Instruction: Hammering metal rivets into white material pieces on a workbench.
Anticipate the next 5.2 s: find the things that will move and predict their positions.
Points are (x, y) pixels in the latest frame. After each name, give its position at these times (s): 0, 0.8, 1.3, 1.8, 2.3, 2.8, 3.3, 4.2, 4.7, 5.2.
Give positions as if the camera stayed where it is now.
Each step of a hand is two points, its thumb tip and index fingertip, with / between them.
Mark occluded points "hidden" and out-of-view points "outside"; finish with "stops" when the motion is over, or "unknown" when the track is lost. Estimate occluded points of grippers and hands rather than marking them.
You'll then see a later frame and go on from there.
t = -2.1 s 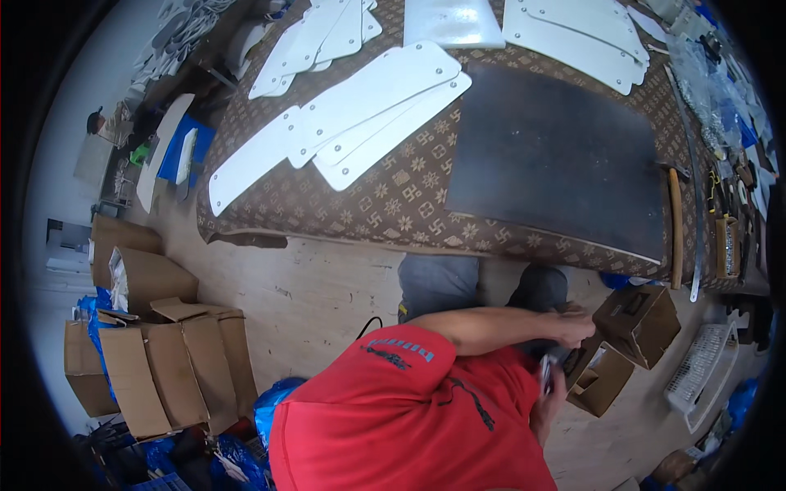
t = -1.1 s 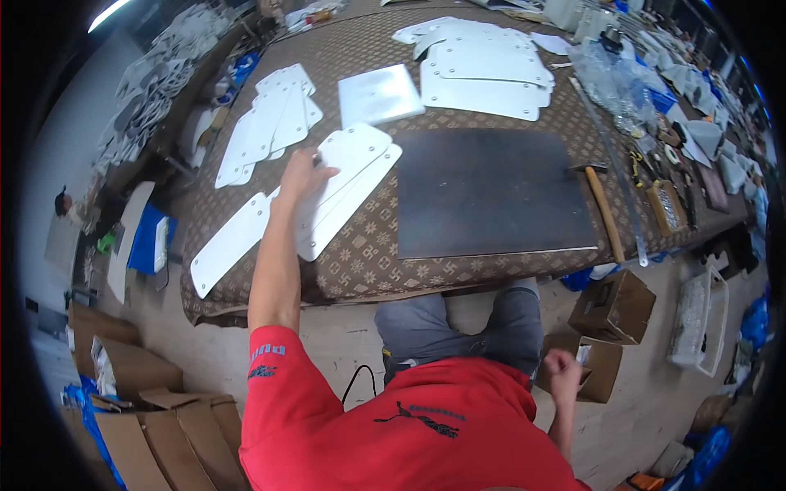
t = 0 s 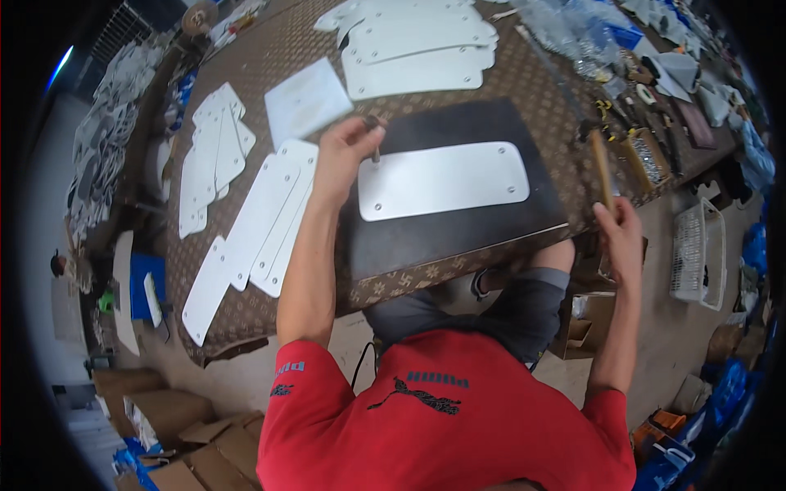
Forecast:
wooden-handled hammer: (601, 162) (546, 151) (492, 145) (688, 161) (595, 149) (636, 150) (590, 163) (612, 192) (591, 150) (604, 152)
metal rivet punch: (373, 137) (376, 147) (370, 175) (377, 189) (440, 136) (499, 134) (502, 136) (524, 167) (426, 152) (319, 66)
white riveted panel: (443, 179) (443, 179) (443, 179) (443, 179) (443, 179) (443, 179) (443, 179) (443, 179) (438, 184) (344, 80)
left hand: (388, 138)/(387, 136) (381, 156)/(378, 150) (379, 182)/(377, 174) (382, 200)/(380, 190) (447, 140)/(449, 133) (504, 140)/(505, 135) (507, 143)/(504, 136) (530, 181)/(520, 174) (434, 183)/(423, 153) (329, 72)/(316, 66)
right hand: (603, 204)/(599, 208) (543, 125)/(527, 115) (506, 208)/(513, 225) (590, 188)/(562, 187) (581, 218)/(578, 233) (624, 213)/(618, 227) (592, 224)/(596, 239) (598, 249)/(597, 268) (576, 182)/(574, 198) (578, 180)/(579, 192)

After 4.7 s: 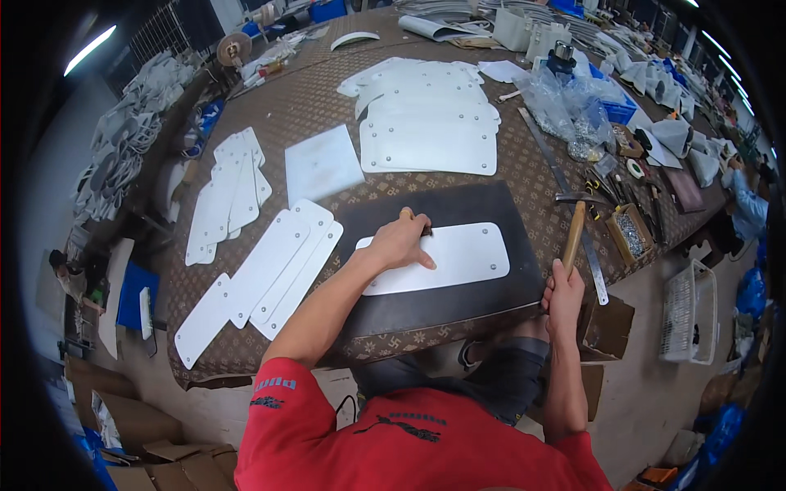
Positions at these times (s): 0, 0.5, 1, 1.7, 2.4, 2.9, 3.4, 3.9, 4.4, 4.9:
wooden-handled hammer: (575, 231) (588, 232) (583, 227) (581, 235) (606, 178) (489, 227) (594, 287) (597, 228) (720, 243) (607, 248)
metal rivet punch: (426, 228) (340, 136) (358, 166) (388, 216) (363, 247) (360, 259) (373, 287) (455, 220) (483, 223) (488, 241)
white riveted panel: (434, 258) (360, 152) (402, 151) stops
white riveted panel: (267, 264) (267, 264) (266, 267) (425, 271) stops
left hand: (430, 257)/(423, 229) (348, 143)/(337, 135) (261, 266)/(246, 253) (396, 221)/(393, 218) (370, 255)/(368, 245) (368, 266)/(367, 255) (377, 298)/(375, 285) (462, 225)/(464, 215) (486, 231)/(487, 224) (495, 245)/(497, 238)
right hand: (559, 260)/(557, 275) (563, 258)/(563, 269) (561, 255)/(560, 268) (568, 272)/(565, 287) (540, 254)/(542, 269) (483, 291)/(486, 304) (510, 326)/(503, 333) (571, 294)/(566, 315) (664, 281)/(647, 293) (582, 306)/(580, 320)

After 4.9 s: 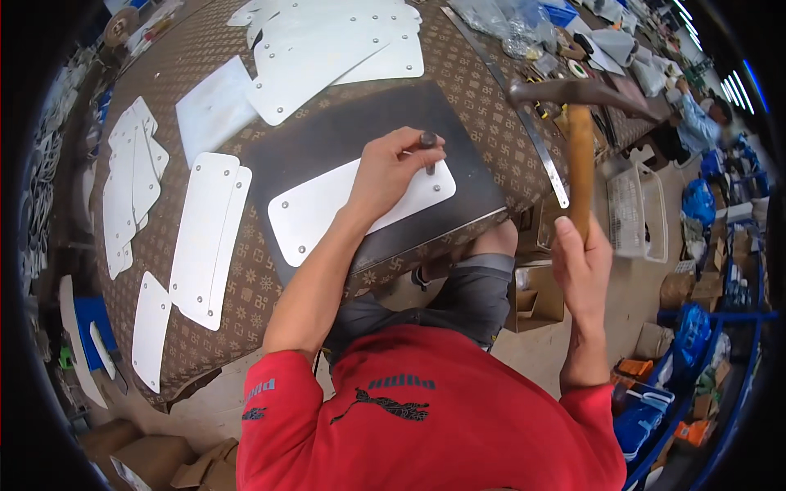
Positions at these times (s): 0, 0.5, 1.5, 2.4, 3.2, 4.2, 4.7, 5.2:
wooden-handled hammer: (580, 153) (643, 221) (512, 120) (504, 122) (484, 125) (428, 129) (394, 206) (569, 146)
metal rivet punch: (429, 151) (444, 174) (307, 67) hidden (261, 177) (294, 209) (313, 217) (384, 110)
white riveted panel: (361, 201) (361, 201) (337, 93) (325, 90) stops
white riveted panel: (201, 233) (201, 233) (201, 233) (202, 201) (361, 183) stops
left hand: (438, 155)/(439, 146) (444, 184)/(447, 174) (312, 79)/(294, 67) (169, 225)/(159, 227) (262, 174)/(260, 163) (298, 213)/(297, 201) (317, 233)/(316, 216) (392, 112)/(388, 102)
right hand: (558, 219)/(556, 234) (558, 253)/(567, 250) (496, 159)/(496, 178) (495, 163)/(497, 175) (483, 167)/(487, 185) (441, 224)/(450, 234) (418, 266)/(425, 259) (539, 231)/(532, 244)

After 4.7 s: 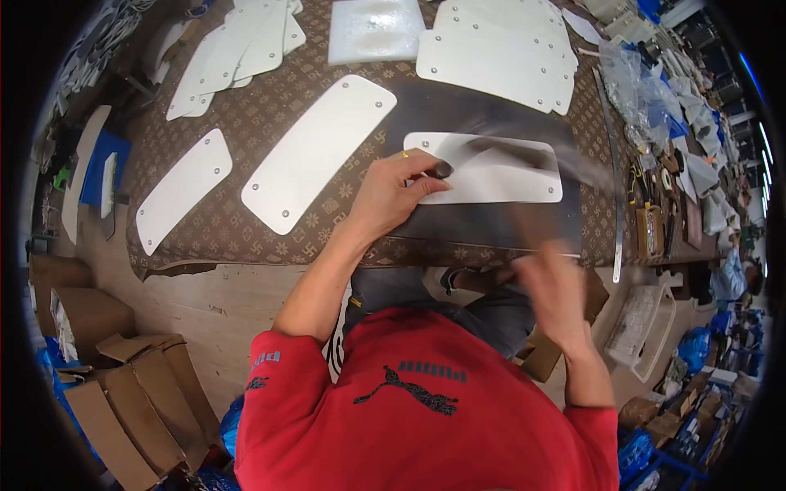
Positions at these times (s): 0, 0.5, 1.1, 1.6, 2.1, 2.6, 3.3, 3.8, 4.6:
wooden-handled hammer: (534, 203) (666, 231) (751, 308) (663, 225) (596, 213) (620, 202) stops
metal rivet punch: (440, 172) (540, 124) (551, 140) (560, 164) (562, 171) (472, 139) (421, 39) (288, 140) (421, 106)
white riveted panel: (484, 168) (484, 168) (484, 168) (484, 168) (484, 168) (484, 171) (490, 65) stops
white riveted panel: (317, 151) (317, 151) (317, 151) (317, 151) (317, 151) (317, 151) (317, 151) (337, 155) (489, 171)
left hand: (435, 187)/(443, 172) (547, 130)/(545, 119) (555, 147)/(553, 138) (566, 168)/(567, 159) (560, 185)/(562, 181) (481, 165)/(473, 129) (445, 51)/(426, 29) (315, 155)/(292, 137) (429, 106)/(426, 98)
right hand: (529, 261)/(534, 258) (622, 280)/(610, 289) (713, 267)/(700, 269) (631, 265)/(622, 276) (586, 265)/(587, 281) (600, 230)/(594, 246) (595, 219)/(588, 232) (600, 217)/(595, 233) (601, 218)/(597, 231)

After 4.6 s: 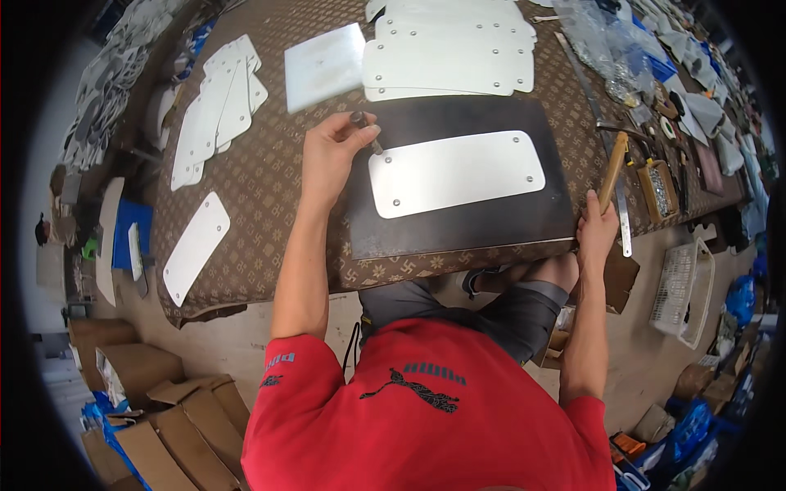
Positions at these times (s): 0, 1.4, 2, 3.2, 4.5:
wooden-handled hammer: (614, 166) (639, 82) (617, 151) (628, 170) (605, 156)
metal rivet punch: (367, 133) (392, 184) (423, 153) (528, 143) (434, 136)
left hand: (373, 131)/(371, 123) (402, 196)/(399, 186) (433, 158)/(431, 148) (536, 148)/(532, 141) (440, 167)/(426, 137)
right hand: (592, 190)/(591, 205) (607, 193)/(597, 197) (588, 231)/(586, 250) (609, 236)/(607, 249) (584, 188)/(579, 205)

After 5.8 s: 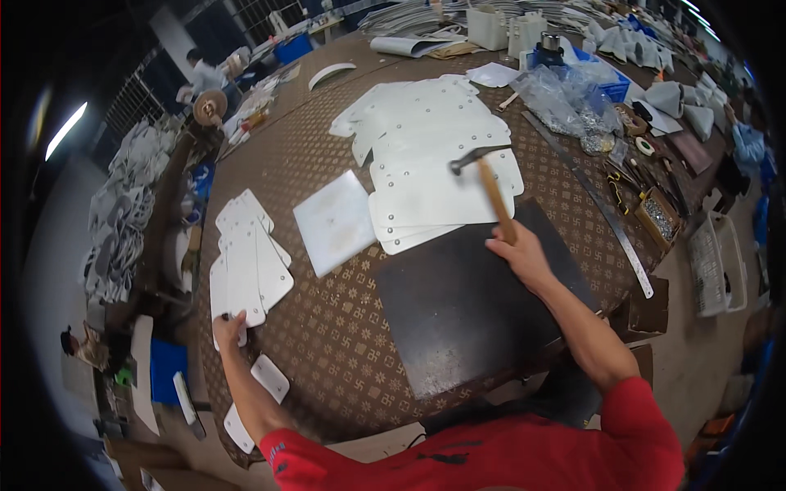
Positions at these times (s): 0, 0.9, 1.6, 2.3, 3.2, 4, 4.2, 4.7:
wooden-handled hammer: (493, 190) (506, 132) (589, 269) hidden (655, 333) (658, 242) (758, 238) (634, 237)
metal rivet punch: (227, 318) (318, 316) (408, 295) (429, 290) (441, 331) (531, 236) (526, 237) (535, 243)
white riveted panel: (242, 280) (415, 300) (487, 299) stops
left hand: (244, 314)/(230, 317) (343, 321)/(337, 304) (416, 297)/(412, 287) (437, 302)/(434, 292) (447, 342)/(446, 330) (538, 241)/(537, 234) (535, 242)/(530, 238) (544, 247)/(542, 240)
right hand: (491, 242)/(502, 239) (500, 184)/(502, 186) (583, 322)/(581, 333) (661, 253)/(646, 302) (574, 383)/(574, 381) (648, 309)/(643, 325) (729, 269)/(713, 284) (635, 299)/(635, 316)

